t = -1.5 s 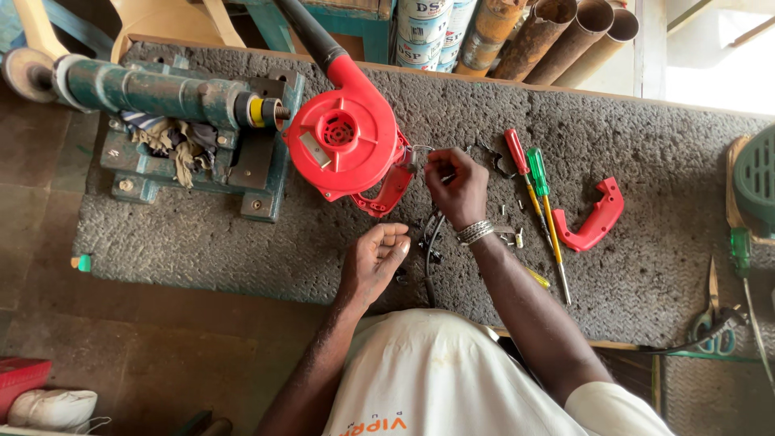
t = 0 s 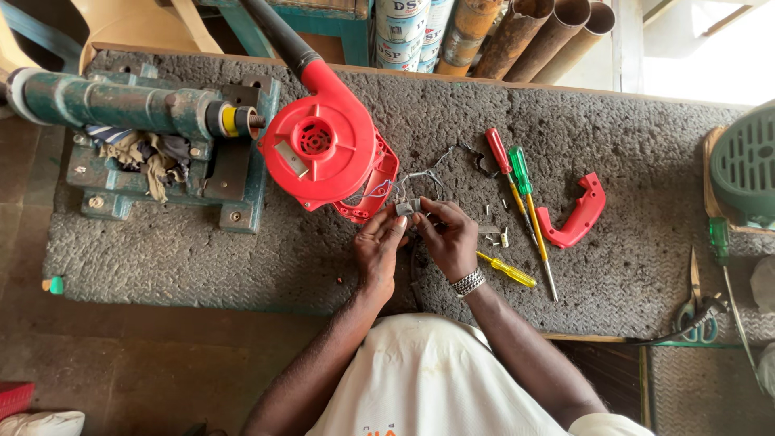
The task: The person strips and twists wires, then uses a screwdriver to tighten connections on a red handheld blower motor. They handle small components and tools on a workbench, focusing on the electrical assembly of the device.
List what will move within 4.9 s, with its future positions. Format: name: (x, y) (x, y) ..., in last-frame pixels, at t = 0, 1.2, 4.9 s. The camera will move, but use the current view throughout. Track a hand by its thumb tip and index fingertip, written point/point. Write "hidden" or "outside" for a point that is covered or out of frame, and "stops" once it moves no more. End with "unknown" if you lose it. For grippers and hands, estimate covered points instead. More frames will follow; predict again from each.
right hand: (418, 217)/(423, 200) (551, 306)/(556, 307) (666, 334)/(671, 335)

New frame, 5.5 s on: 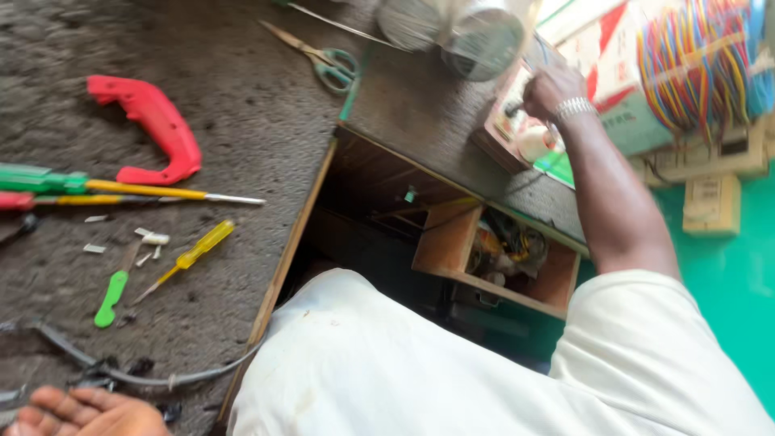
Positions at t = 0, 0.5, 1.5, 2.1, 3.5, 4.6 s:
small yellow tester screwdriver: (191, 256) (191, 256) (191, 256) (191, 256) (191, 256) (150, 319)
small grey switch with wires: (170, 286) (171, 285) (151, 290) (146, 313) (154, 288) (135, 299)
left hand: (67, 425)/(48, 406) (173, 323)/(183, 308) (150, 303)/(147, 294) (154, 312)/(151, 308) (157, 306)/(156, 302) (143, 310)/(139, 302)
right hand: (537, 103)/(538, 99) (582, 153)/(585, 146) (176, 316)/(128, 303) (150, 318)/(133, 314) (177, 275)/(157, 282) (206, 235)/(192, 205)

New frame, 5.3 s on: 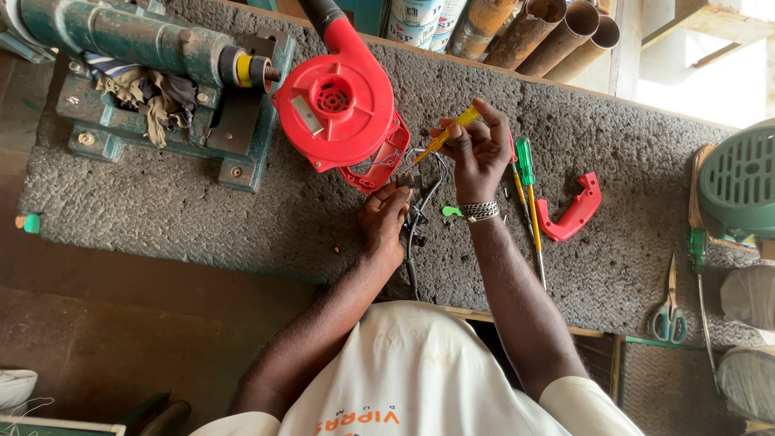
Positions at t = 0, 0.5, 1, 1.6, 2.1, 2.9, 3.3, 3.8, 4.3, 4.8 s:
right hand: (457, 125)/(473, 102) (455, 127)/(470, 103) (501, 101)/(478, 95) (472, 85)/(467, 81) (466, 91)/(461, 85) (465, 93)/(459, 87) (464, 93)/(457, 88) (464, 98)/(458, 93) (472, 94)/(465, 90) (471, 95)/(465, 91)

